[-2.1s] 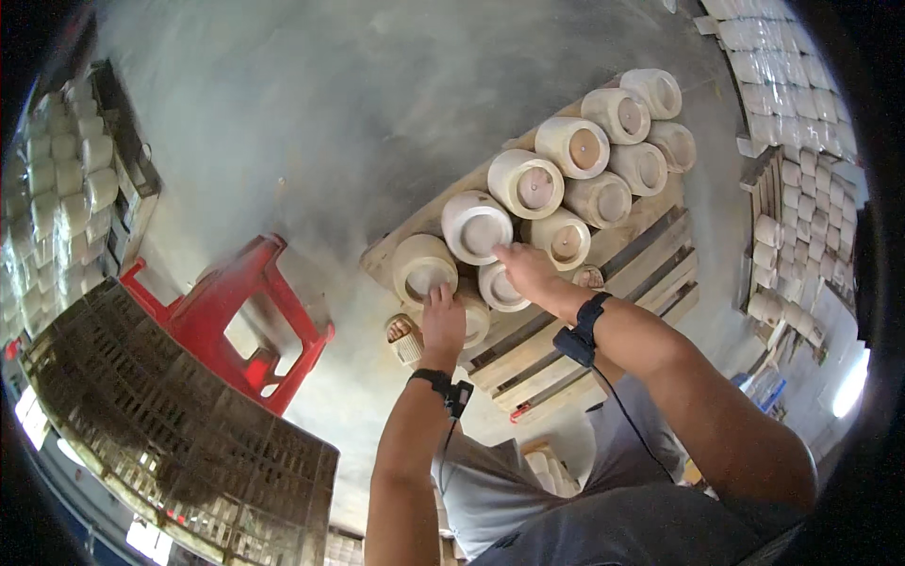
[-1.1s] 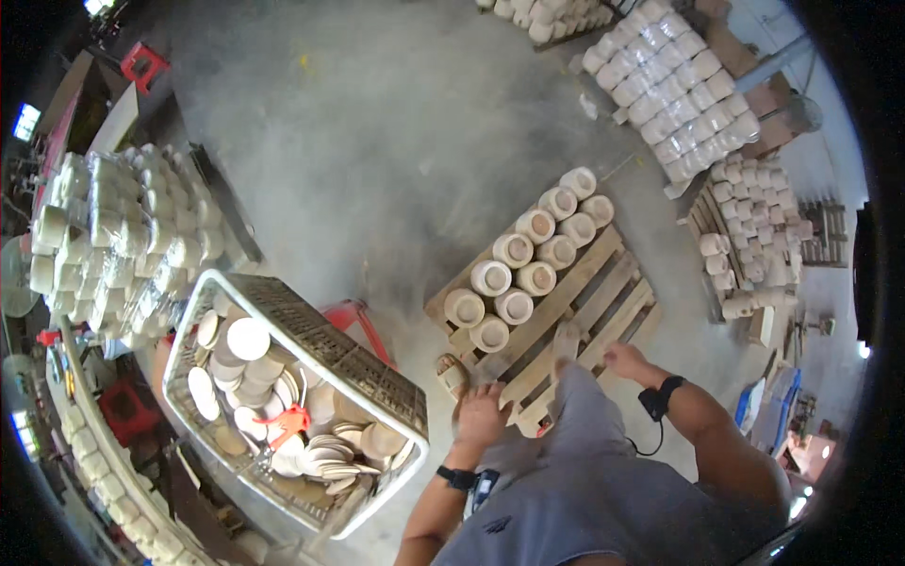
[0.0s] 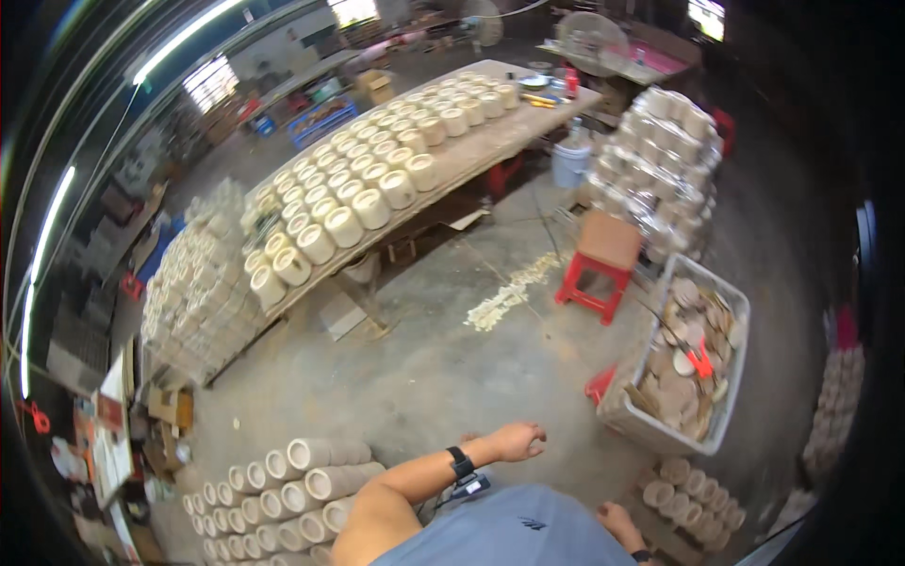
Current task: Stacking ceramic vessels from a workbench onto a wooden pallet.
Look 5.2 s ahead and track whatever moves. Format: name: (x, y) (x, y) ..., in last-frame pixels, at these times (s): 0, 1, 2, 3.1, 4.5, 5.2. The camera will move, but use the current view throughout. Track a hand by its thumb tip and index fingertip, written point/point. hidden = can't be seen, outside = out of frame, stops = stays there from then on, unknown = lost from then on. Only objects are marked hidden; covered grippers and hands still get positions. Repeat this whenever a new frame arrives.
pair of cream ceramic vessels: (386, 183) (386, 183) (392, 194) (391, 177) (524, 474) (612, 520)
pair of cream ceramic vessels: (412, 166) (412, 166) (414, 168) (417, 160) (384, 463) outside
left hand: (539, 452)/(541, 442) (395, 278)/(388, 276) (396, 214)/(389, 204) (402, 194)/(395, 189) (527, 462)/(526, 476) (601, 505)/(610, 515)
right hand: (594, 515)/(601, 508) (509, 259)/(510, 255) (438, 182)/(422, 179) (439, 173)/(428, 170) (376, 446)/(366, 462) outside

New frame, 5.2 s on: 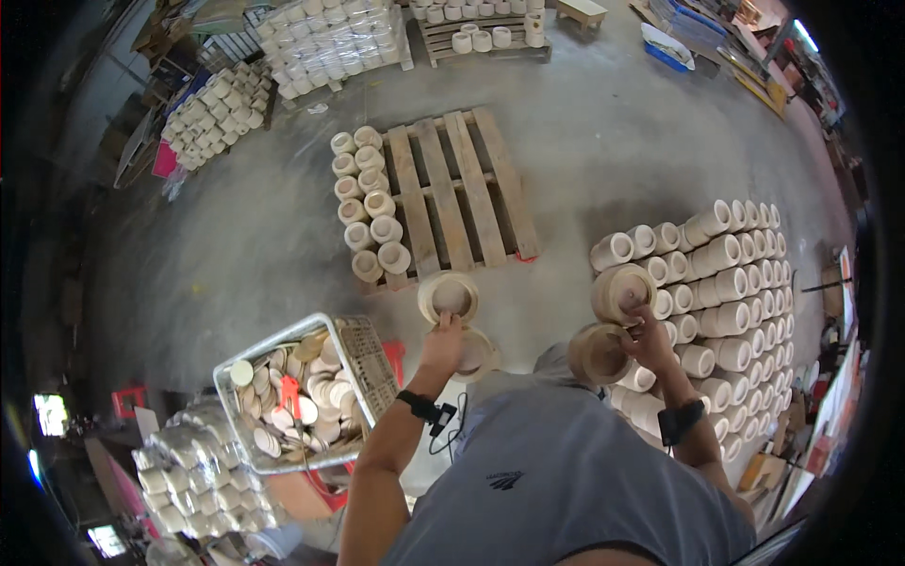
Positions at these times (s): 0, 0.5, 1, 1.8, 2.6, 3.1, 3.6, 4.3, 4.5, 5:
pair of cream ceramic vessels: (458, 325) (445, 230) (440, 163) (422, 126) (415, 135) (414, 150) stops
pair of cream ceramic vessels: (612, 324) (613, 192) (572, 110) (451, 72) (420, 109) (413, 132) stops
left hand: (458, 340)/(455, 320) (449, 245)/(439, 231) (445, 173)/(427, 168) (438, 137)/(427, 135) (437, 143)/(422, 147) (433, 155)/(423, 158) (435, 157)/(419, 161) (473, 158)/(470, 172) (532, 158)/(535, 174) (565, 147)/(570, 162)
right hand: (622, 339)/(632, 313) (623, 206)/(622, 186) (585, 124)/(571, 109) (473, 72)/(459, 71) (437, 108)/(424, 111) (430, 127)/(418, 131) (429, 126)/(416, 131) (461, 72)/(458, 74) (463, 51)/(460, 53) (405, 76)/(400, 82)

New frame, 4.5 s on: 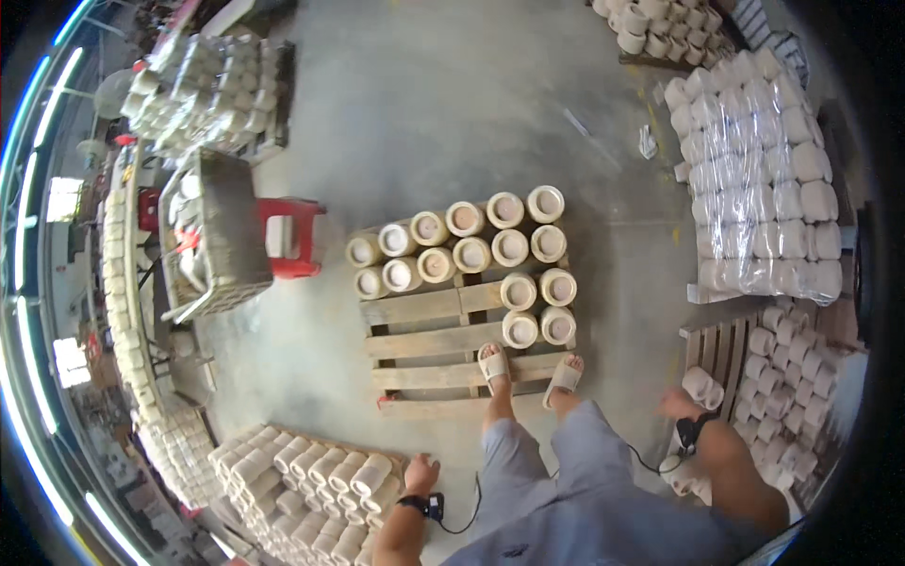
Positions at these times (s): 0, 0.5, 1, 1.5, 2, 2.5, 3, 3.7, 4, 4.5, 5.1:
left hand: (438, 461)/(428, 454) (427, 499)/(423, 491) (366, 475)/(363, 467) (366, 481)/(373, 480) (283, 450)/(289, 453) (84, 460)/(87, 455) (76, 425)/(79, 430) (142, 364)/(136, 362) (146, 363)/(142, 357) (145, 361)/(146, 361) (126, 371)/(126, 372)
right hand: (660, 403)/(663, 393) (603, 348)/(602, 332) (462, 347)/(469, 335) (310, 330)/(313, 321) (229, 357)/(231, 349) (184, 341)/(187, 335) (162, 345)/(164, 340) (136, 332)/(134, 334) (139, 332)/(139, 336) (140, 332)/(140, 334) (123, 329)/(123, 333)

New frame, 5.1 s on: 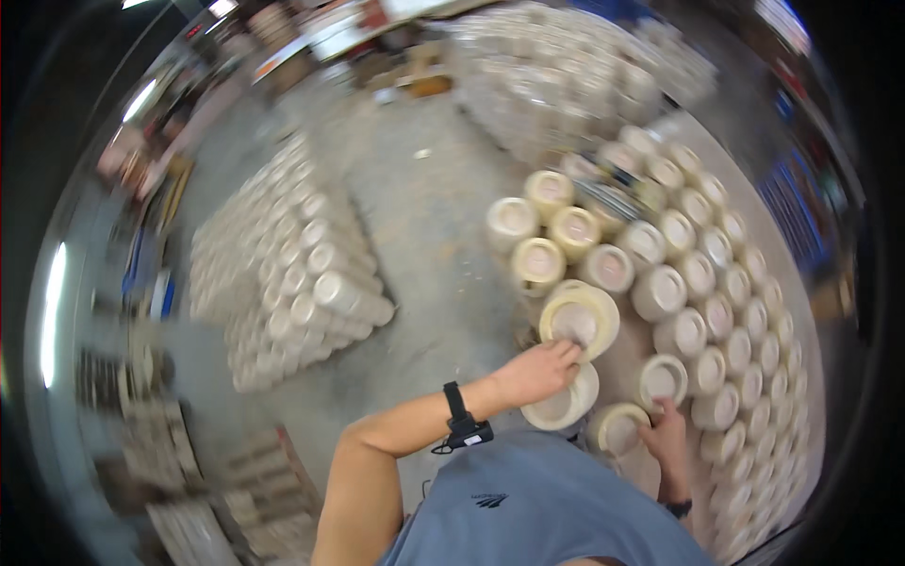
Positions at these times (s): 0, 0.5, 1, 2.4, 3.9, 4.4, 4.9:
pair of cream ceramic vessels: (568, 357) (337, 411) (270, 482) (237, 516) (242, 513) (263, 510) (268, 509)
pair of cream ceramic vessels: (641, 408) (476, 361) (282, 388) (194, 482) (219, 502) (250, 505) (259, 504)
left hand: (557, 382)/(570, 367) (366, 410)/(363, 406) (284, 476)/(284, 474) (244, 507)/(247, 509) (248, 498)/(251, 499) (269, 494)/(272, 494) (272, 491)/(275, 492)
right hand: (642, 425)/(653, 400) (500, 366)/(490, 337) (292, 374)/(281, 365) (196, 467)/(200, 476) (219, 487)/(224, 495) (249, 492)/(255, 498) (257, 490)/(263, 496)

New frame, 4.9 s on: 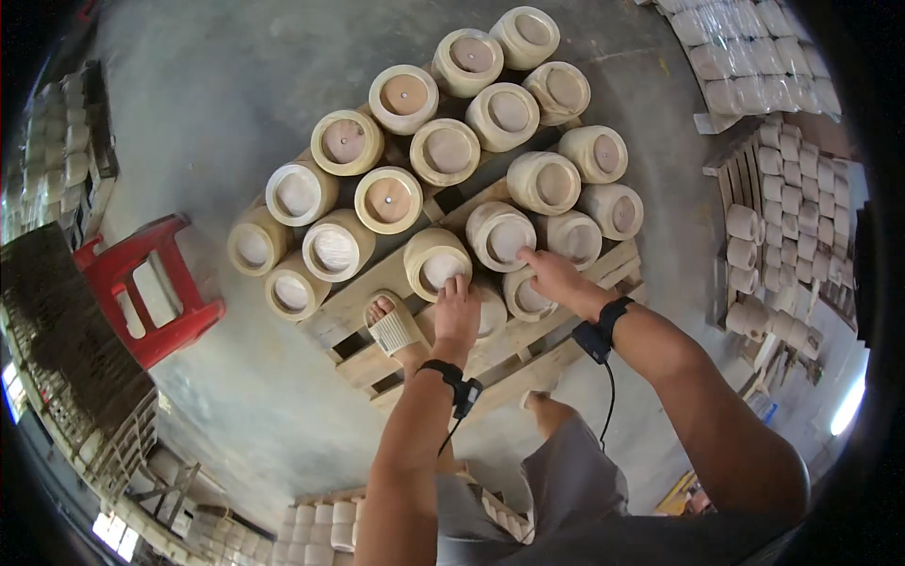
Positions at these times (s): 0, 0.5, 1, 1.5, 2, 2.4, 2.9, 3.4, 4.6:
left hand: (471, 302)/(468, 294) (471, 308)/(471, 287) (458, 334)/(451, 299) (470, 376)/(456, 342) (466, 508)/(464, 492) (456, 501)/(458, 489) (448, 500)/(451, 486) (447, 461)/(440, 447) (453, 524)/(447, 519)
right hand: (534, 280)/(522, 258) (537, 279)/(523, 255) (542, 280)/(525, 252) (530, 265)/(531, 243) (517, 236)/(517, 230) (544, 294)/(554, 281) (525, 299)/(529, 290) (573, 304)/(592, 268) outside

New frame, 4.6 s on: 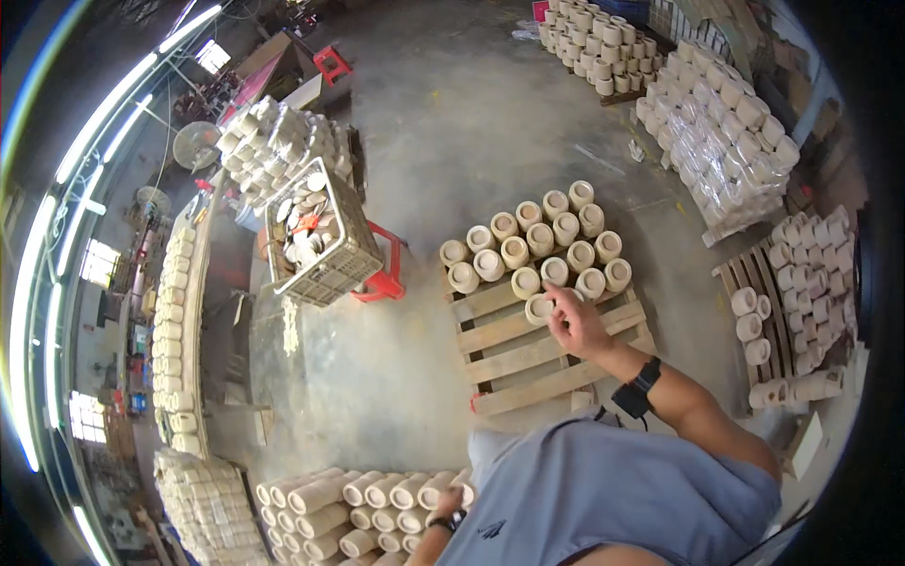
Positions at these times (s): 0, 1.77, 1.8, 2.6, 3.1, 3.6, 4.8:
pair of yellowish ceramic vessels: hidden (183, 414) (183, 414) (183, 414) (187, 416) (191, 415) (200, 376)
pair of pink-centered ceramic vessels: hidden (181, 394) (181, 394) (181, 394) (184, 395) (187, 393) (268, 433)
left hand: (467, 488)/(462, 489) (316, 420)/(321, 421) (311, 418)/(316, 419) (213, 428)/(214, 430) (202, 416)/(194, 413) (204, 417)/(203, 416) (204, 376)/(203, 369)
right hand: (556, 320)/(553, 287) (312, 336)/(317, 330) (309, 334)/(314, 328) (205, 375)/(198, 376) (201, 387)/(197, 390) (201, 387)/(201, 388) (284, 436)/(290, 425)

